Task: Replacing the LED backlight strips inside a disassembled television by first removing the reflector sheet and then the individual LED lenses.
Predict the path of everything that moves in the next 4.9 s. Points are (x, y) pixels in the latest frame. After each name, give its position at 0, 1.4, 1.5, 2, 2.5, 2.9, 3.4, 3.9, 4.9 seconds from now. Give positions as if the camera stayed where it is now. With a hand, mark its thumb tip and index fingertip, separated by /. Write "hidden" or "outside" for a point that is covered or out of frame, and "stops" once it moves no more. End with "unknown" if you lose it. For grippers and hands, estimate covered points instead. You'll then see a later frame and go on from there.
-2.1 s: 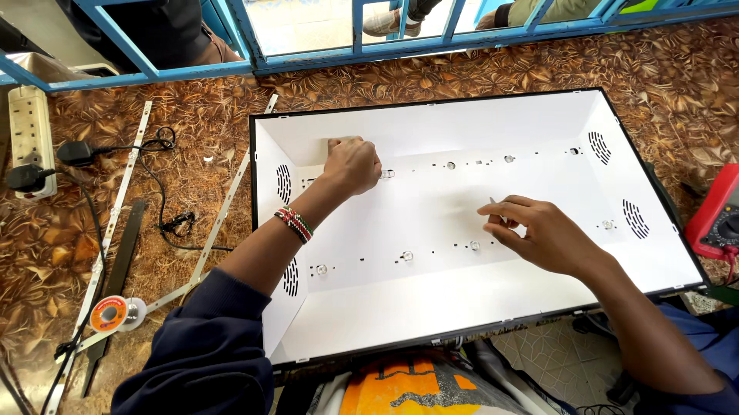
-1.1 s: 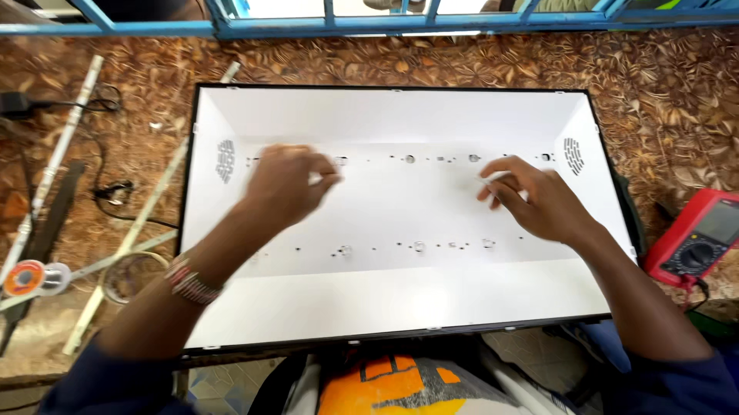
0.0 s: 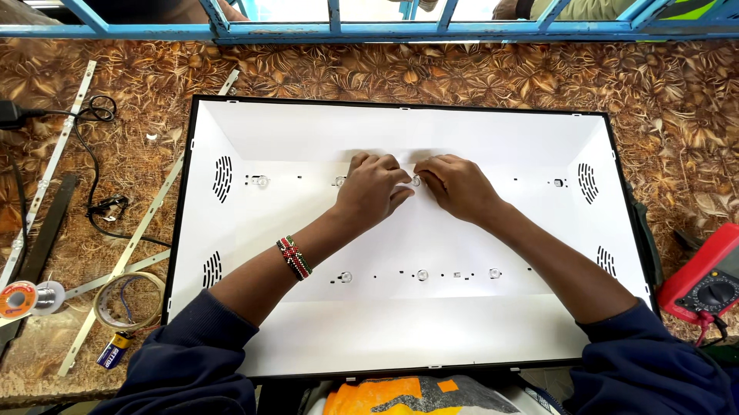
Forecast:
small metal blade: hidden (417, 193) (416, 194) (418, 195) (488, 191) (546, 187) (501, 177) (490, 176) hidden
left hand: (408, 193)/(408, 183) (405, 184)/(402, 182) (405, 185)/(402, 185) (401, 183)/(400, 182) (408, 171)/(404, 177) (422, 179)/(416, 173) (484, 194)/(487, 174) (481, 195)/(481, 174) (481, 193)/(481, 172)
right hand: (423, 173)/(417, 171) (431, 213)/(426, 210) (432, 213)/(424, 209) (433, 210)/(427, 205) (455, 209)/(447, 205) (548, 193)/(543, 186) (513, 180)/(502, 173) (502, 181)/(486, 176) (501, 186)/(491, 182)

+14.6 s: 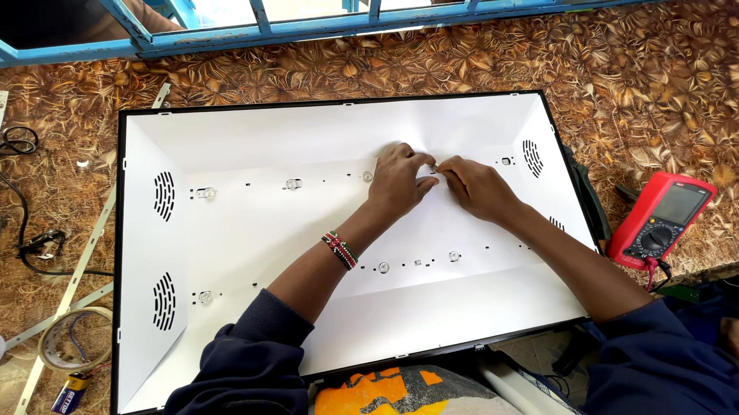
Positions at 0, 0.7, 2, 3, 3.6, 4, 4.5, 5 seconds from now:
left hand: (433, 178)/(433, 160) (434, 178)/(432, 161) (435, 178)/(432, 160) (434, 177)/(433, 158) (434, 178)/(432, 159) (436, 172)/(439, 160) (435, 164)/(437, 161) (438, 162)/(437, 162)
right hand: (448, 173)/(445, 174) (454, 175)/(448, 173) (449, 175)/(444, 174) (454, 157)/(446, 161) (452, 158)/(447, 164) (456, 161)/(447, 161) (460, 162)/(450, 164) (455, 171)/(449, 169)

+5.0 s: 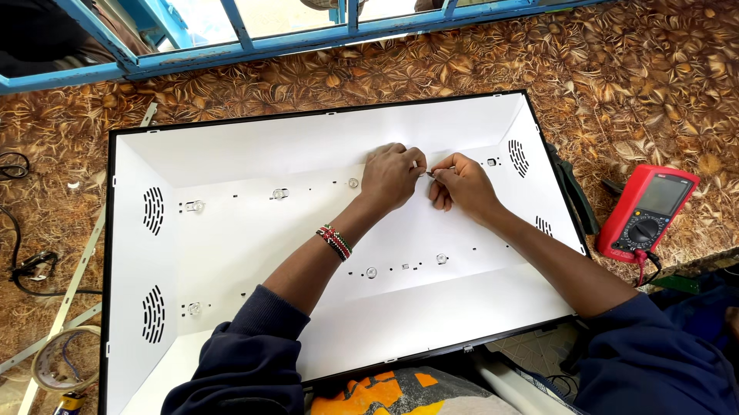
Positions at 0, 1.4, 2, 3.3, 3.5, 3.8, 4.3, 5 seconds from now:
small metal blade: (430, 173) hidden (444, 171) (497, 162) (494, 159) (490, 160) stops
left hand: (421, 168)/(421, 168) (426, 175)/(420, 178) (431, 199)/(422, 217) (479, 177)/(477, 161) stops
right hand: (437, 176)/(432, 174) (586, 134)/(587, 133) (454, 189)/(445, 185) (509, 161)/(500, 156) (501, 160)/(497, 152) (500, 158)/(492, 153) stops

